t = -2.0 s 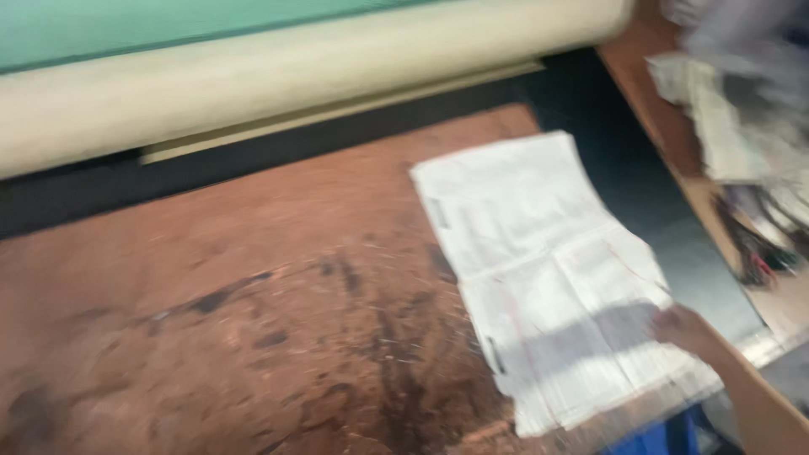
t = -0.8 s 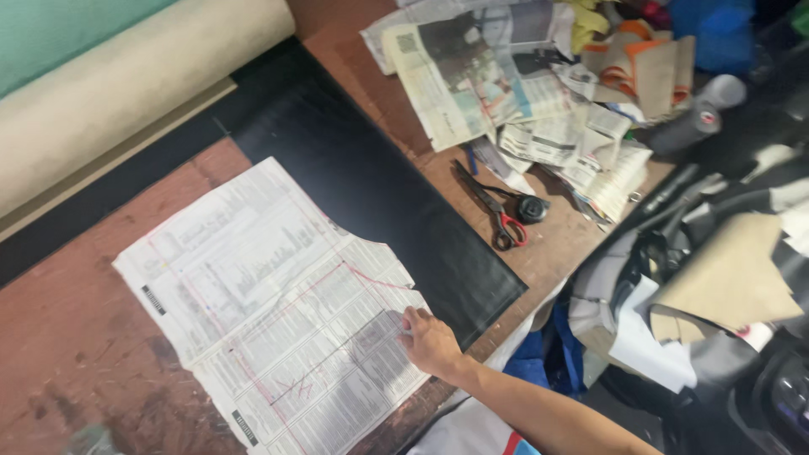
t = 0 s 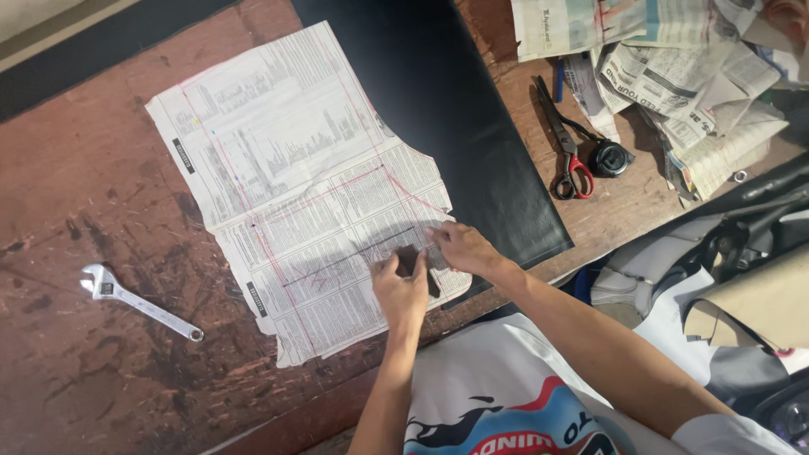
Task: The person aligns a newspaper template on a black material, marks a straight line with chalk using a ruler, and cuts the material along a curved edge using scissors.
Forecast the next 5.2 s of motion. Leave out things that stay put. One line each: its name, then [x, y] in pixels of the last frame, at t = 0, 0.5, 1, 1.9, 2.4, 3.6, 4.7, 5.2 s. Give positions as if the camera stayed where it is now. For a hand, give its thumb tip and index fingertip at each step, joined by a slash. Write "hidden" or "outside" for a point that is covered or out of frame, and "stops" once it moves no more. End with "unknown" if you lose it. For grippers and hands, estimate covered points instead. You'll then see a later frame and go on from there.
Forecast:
large newspaper template with red lines: [307, 196] [310, 206] [313, 200] [302, 213] [302, 212] [313, 217] [301, 212] [300, 212]
small dark pointed block: [412, 267] [423, 254] [427, 256] [427, 270] stops
left hand: [423, 254]/[406, 257] [446, 242]/[410, 233] [420, 236]/[406, 224] [332, 137]/[319, 110] [310, 99]/[297, 74] [174, 132]/[126, 114] [223, 114]/[193, 90] [308, 102]/[296, 77]
right hand: [430, 231]/[439, 245] [451, 216]/[450, 244] [455, 223]/[454, 241] [334, 54]/[333, 43] [304, 41]/[295, 14] [301, 40]/[297, 25] stops

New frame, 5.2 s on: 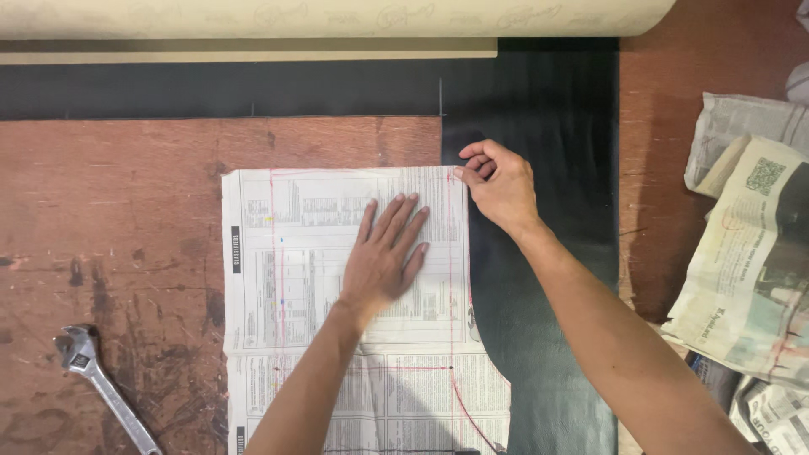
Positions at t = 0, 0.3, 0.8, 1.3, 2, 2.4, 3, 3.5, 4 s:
large newspaper template with red lines: [356, 350] [355, 347] [355, 312] stops
newspaper sheet with colour photo and QR code: [748, 259] [748, 259] [748, 259] outside outside outside stops
bunch of newspaper scraps: [774, 417] [774, 417] [774, 417] [774, 417] [774, 417] [774, 417] outside outside outside
grey text newspaper piece with red line: [746, 124] [746, 124] [746, 124] outside outside outside stops
left hand: [427, 248]/[426, 209] [424, 237]/[425, 201] [426, 230]/[433, 190] [439, 231]/[445, 191] [452, 236]/[456, 190] [450, 235]/[455, 189] [450, 241]/[452, 195] [455, 239]/[458, 193] [448, 242]/[451, 195]
right hand: [456, 172]/[462, 156] [458, 171]/[464, 150] [599, 255]/[630, 226] outside outside [745, 409]/[755, 415] [758, 446]/[762, 436] outside [789, 426]/[807, 425]

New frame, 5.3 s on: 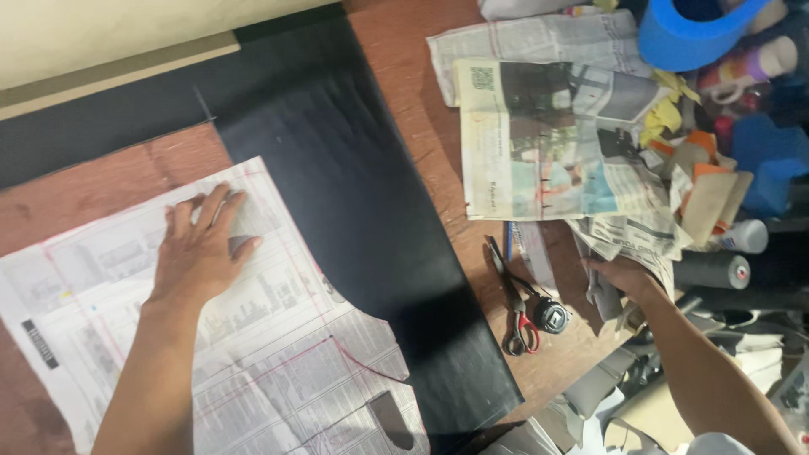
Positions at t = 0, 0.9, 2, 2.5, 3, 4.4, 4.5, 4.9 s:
flat metal ruler: [605, 293] [621, 299] [300, 274] [259, 248] [245, 253] [304, 285] stops
bunch of newspaper scraps: [632, 234] [626, 236] [596, 265] stops
left hand: [258, 242]/[243, 194] [254, 242]/[234, 197] [233, 240]/[211, 191] [225, 242]/[203, 198] [209, 245]/[203, 202] [383, 418]/[396, 381] [382, 418]/[395, 384] [384, 421]/[395, 390]
right hand: [583, 260]/[587, 261] [629, 274]/[640, 258] [306, 266]/[285, 246] [260, 283]/[269, 238] [253, 296]/[260, 254] [424, 406]/[423, 400] [425, 408]/[424, 404] [425, 415]/[424, 410]

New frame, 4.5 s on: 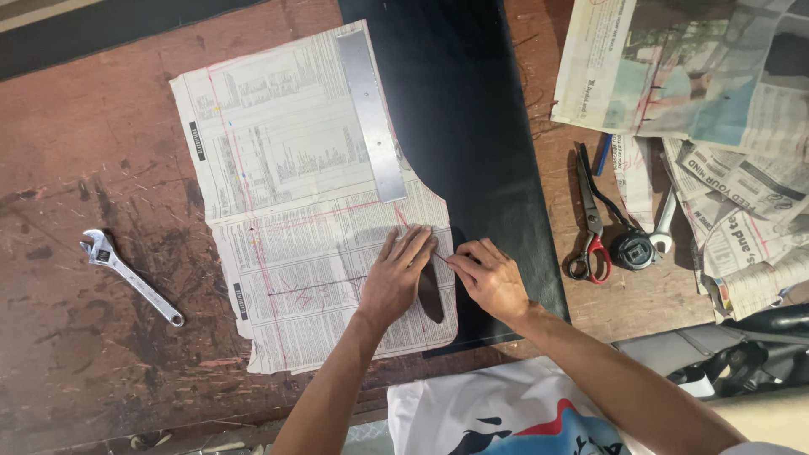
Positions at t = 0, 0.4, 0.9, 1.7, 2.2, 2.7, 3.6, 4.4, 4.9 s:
small dark pointed block: [430, 293] [430, 293] [427, 290] [423, 260] stops
narrow curved newspaper strip: [633, 177] [633, 177] [633, 177] [633, 177] [633, 177] [633, 177] [633, 177] [617, 168] [439, 162]
left hand: [413, 263]/[433, 240] [414, 266]/[432, 246] [421, 272]/[401, 253] [436, 265]/[414, 238] [424, 324]/[393, 289] [410, 342]/[391, 308] [441, 277]/[441, 256] [439, 244]/[433, 227] [425, 140]/[433, 123]
right hand: [451, 265]/[450, 260] [449, 269]/[449, 264] [451, 277]/[446, 265] [454, 276]/[444, 263] [449, 277]/[444, 267] [447, 279]/[442, 268] [598, 205]/[611, 189] [607, 216]/[613, 208] [450, 227]/[458, 202]

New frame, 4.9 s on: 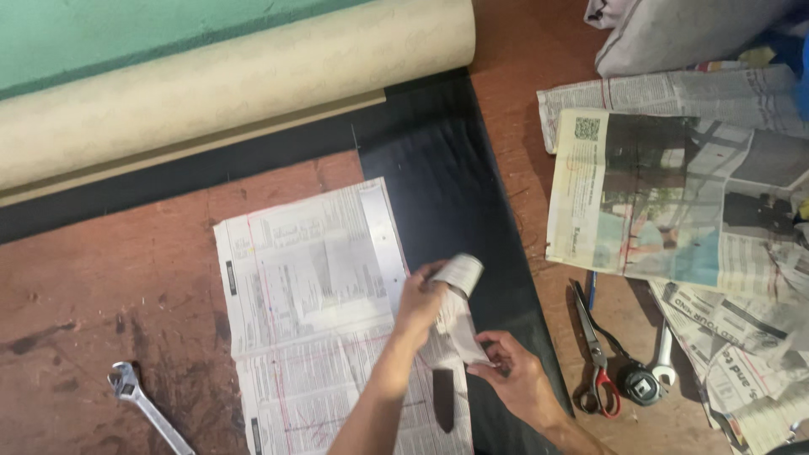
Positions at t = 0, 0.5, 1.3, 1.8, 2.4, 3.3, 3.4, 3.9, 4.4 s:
narrow curved newspaper strip: [458, 303] [420, 247] stops
left hand: [444, 283]/[449, 266] [403, 196]/[391, 187] [434, 280]/[419, 226] [434, 288]/[421, 230] [431, 298]/[421, 231] stops
right hand: [472, 368]/[477, 341] [446, 300]/[451, 298] [440, 303]/[443, 305] [445, 322]/[449, 325] [440, 303]/[447, 261] [444, 300]/[451, 276] [445, 300]/[452, 280] [440, 294]/[445, 285] [437, 306]/[439, 311]

